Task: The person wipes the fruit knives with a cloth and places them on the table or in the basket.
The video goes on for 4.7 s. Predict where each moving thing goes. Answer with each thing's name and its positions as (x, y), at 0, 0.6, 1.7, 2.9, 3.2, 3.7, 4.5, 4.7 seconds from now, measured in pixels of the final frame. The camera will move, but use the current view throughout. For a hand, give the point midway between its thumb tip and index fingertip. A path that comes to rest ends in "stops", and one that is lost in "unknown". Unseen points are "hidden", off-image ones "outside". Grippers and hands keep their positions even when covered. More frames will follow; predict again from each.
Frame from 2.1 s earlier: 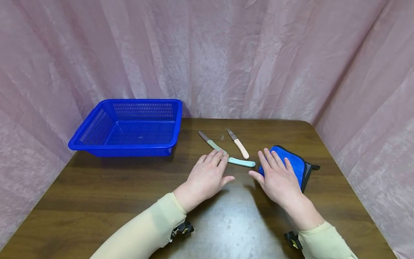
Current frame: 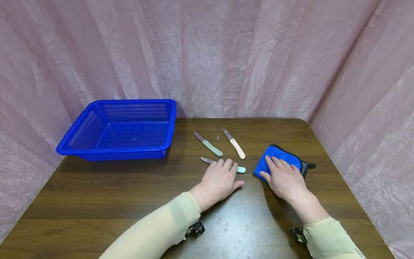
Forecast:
light blue-handled fruit knife: (239, 170) (208, 162) (204, 164) (200, 153) (197, 148) (192, 144) (196, 146) (196, 147)
blue cloth with black trim: (282, 160) (278, 161) (271, 169) (255, 179) (242, 172) (226, 165) (205, 162) (204, 164)
left hand: (237, 173) (227, 180) (195, 170) (189, 159) (188, 152) (185, 147) (190, 149) (191, 150)
right hand: (261, 165) (257, 167) (250, 171) (252, 161) (248, 152) (236, 139) (212, 142) (209, 145)

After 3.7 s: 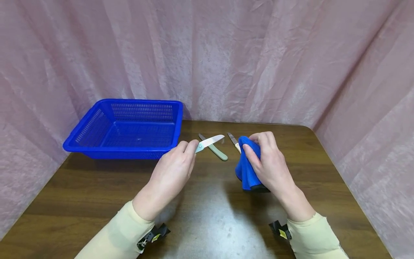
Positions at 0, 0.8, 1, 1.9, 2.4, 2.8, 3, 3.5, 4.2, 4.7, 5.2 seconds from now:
blue cloth with black trim: (248, 168) (227, 168) (227, 169) (220, 164) (213, 163) (210, 163) (213, 164) (225, 166) (224, 170) (228, 168) (236, 163)
left hand: (193, 149) (199, 151) stops
right hand: (245, 143) (221, 145) (217, 148) (213, 149) (213, 149) (207, 151) (210, 149) (222, 142) (215, 148) (220, 146) (229, 139)

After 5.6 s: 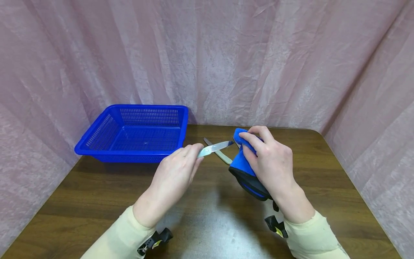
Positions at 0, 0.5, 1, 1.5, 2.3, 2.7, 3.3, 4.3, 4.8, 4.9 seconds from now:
light blue-handled fruit knife: (206, 151) (210, 157) (210, 156) (209, 153) (208, 155) (211, 158) (211, 156) (208, 153) stops
blue cloth with black trim: (243, 165) (228, 181) (230, 179) (239, 174) (234, 176) (230, 181) (236, 178) (246, 172) (249, 168) (250, 167)
left hand: (201, 153) (204, 159) (205, 159) (202, 157) (203, 158) (205, 161) (205, 159) (201, 156) stops
right hand: (239, 139) (218, 157) (222, 155) (231, 149) (226, 151) (220, 157) (226, 154) (240, 147) (245, 141) (246, 140)

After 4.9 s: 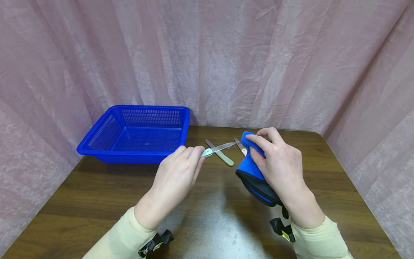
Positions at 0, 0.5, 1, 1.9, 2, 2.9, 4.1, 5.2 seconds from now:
blue cloth with black trim: (251, 169) (250, 168) (249, 168) (238, 177) (235, 179) (232, 183) (245, 173) (230, 184)
left hand: (201, 155) (196, 153) (195, 151) (204, 159) stops
right hand: (247, 141) (247, 140) (245, 141) (228, 152) (224, 155) (222, 158) (239, 147) (221, 159)

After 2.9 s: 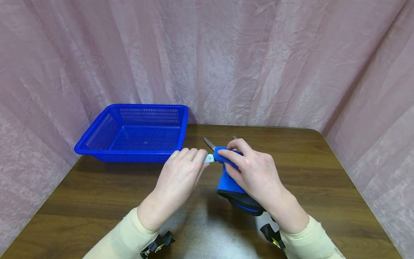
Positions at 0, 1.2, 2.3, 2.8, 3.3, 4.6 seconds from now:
blue cloth with black trim: (230, 182) (244, 172) (229, 183) (237, 178) (246, 173) (228, 185)
right hand: (220, 157) (237, 146) (219, 158) (229, 152) (241, 145) (217, 159)

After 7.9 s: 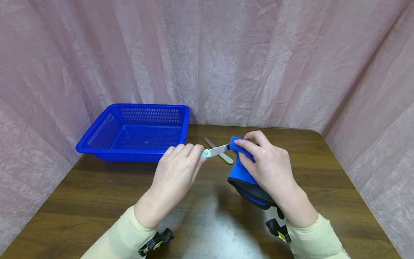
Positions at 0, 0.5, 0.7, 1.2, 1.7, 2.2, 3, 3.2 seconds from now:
light blue-handled fruit knife: (206, 153) (202, 151) (203, 149) (196, 143) (184, 141) (175, 141) (158, 135) (153, 133)
blue cloth with black trim: (243, 173) (248, 175) (252, 175) (268, 181) (279, 182) (277, 183) (282, 191) (282, 191)
left hand: (202, 155) (197, 153) (197, 151) (190, 146) (178, 144) (169, 146) (154, 140) (148, 137)
right hand: (235, 147) (242, 149) (246, 150) (259, 157) (269, 161) (270, 163) (261, 159) (256, 159)

